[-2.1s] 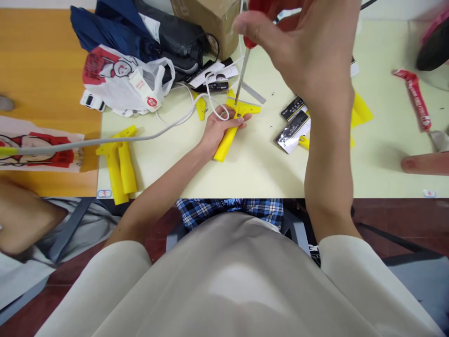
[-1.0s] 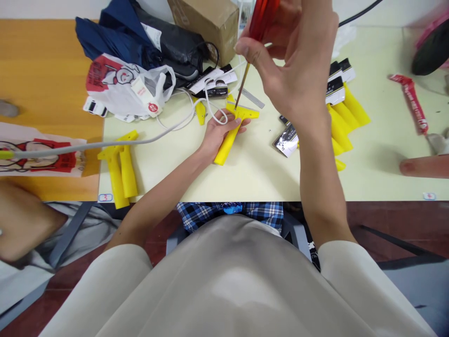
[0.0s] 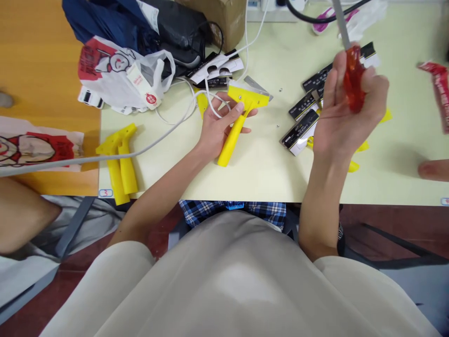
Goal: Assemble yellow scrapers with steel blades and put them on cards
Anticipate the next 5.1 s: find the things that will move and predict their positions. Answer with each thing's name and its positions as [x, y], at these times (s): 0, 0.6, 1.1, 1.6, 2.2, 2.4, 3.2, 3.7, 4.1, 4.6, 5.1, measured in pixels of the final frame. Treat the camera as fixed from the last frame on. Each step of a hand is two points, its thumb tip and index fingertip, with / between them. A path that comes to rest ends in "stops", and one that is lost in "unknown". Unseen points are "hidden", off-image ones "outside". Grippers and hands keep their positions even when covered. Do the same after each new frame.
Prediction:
red-handled screwdriver: [348, 49] [304, 81] [333, 79] [348, 71] [368, 59] [356, 63] [303, 71] [282, 68] [295, 61] [298, 51] [258, 111]
yellow scraper with steel blade: [238, 124] [239, 129] [264, 106] [276, 92] [294, 73] [283, 86] [252, 122] [238, 127] [236, 145] [235, 152] [235, 152]
left hand: [247, 104]/[233, 103] [248, 106]/[242, 107] [247, 104]/[254, 107] [239, 94]/[265, 125] [238, 96]/[259, 141] [251, 108]/[261, 134] [245, 98]/[243, 105] [239, 105]/[233, 94] [234, 115]/[232, 116] [209, 109]/[209, 97] [219, 86]/[215, 68]
right hand: [369, 71]/[357, 82] [271, 104]/[275, 94] [295, 82]/[308, 98] unknown

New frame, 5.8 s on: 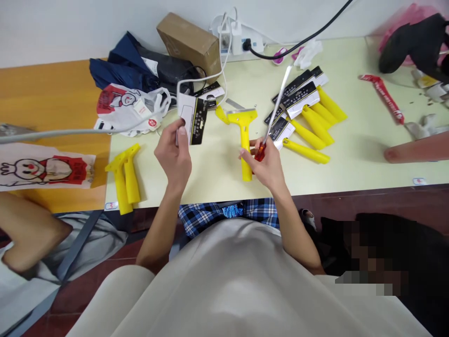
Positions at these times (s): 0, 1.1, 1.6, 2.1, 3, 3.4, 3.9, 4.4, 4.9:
red-handled screwdriver: hidden [304, 145] [302, 132] hidden hidden [282, 103] [263, 89] [255, 93] [261, 101]
yellow scraper with steel blade: hidden [266, 149] [254, 146] hidden hidden [236, 138] [229, 145] [227, 158] [228, 123]
black and white packaging card: [192, 118] [214, 170] [219, 179] [222, 171] [229, 162] [233, 162] [234, 159] [227, 140] [230, 95]
left hand: [186, 130]/[185, 121] [223, 170]/[217, 164] [215, 178]/[219, 167] [199, 179]/[218, 158] [233, 171]/[217, 160] [238, 174]/[226, 159] [239, 165]/[225, 158] [230, 140]/[221, 138] [218, 102]/[216, 103]

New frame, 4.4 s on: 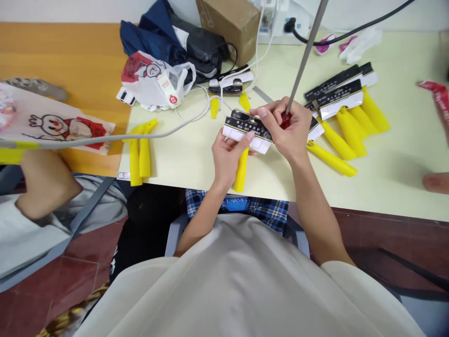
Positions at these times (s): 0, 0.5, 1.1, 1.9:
red-handled screwdriver: [297, 80] [299, 92] [336, 94] [327, 84]
yellow scraper with steel blade: [245, 150] [256, 111] [282, 97] [295, 106]
black and white packaging card: [249, 131] [266, 79] [309, 62] [295, 65]
left hand: [253, 132]/[242, 128] [254, 83]/[248, 87] [245, 144]/[246, 136] [246, 148]/[249, 142]
right hand: [261, 110]/[279, 124] [259, 120]/[275, 115] [283, 101]/[300, 113] [305, 81]/[300, 105]

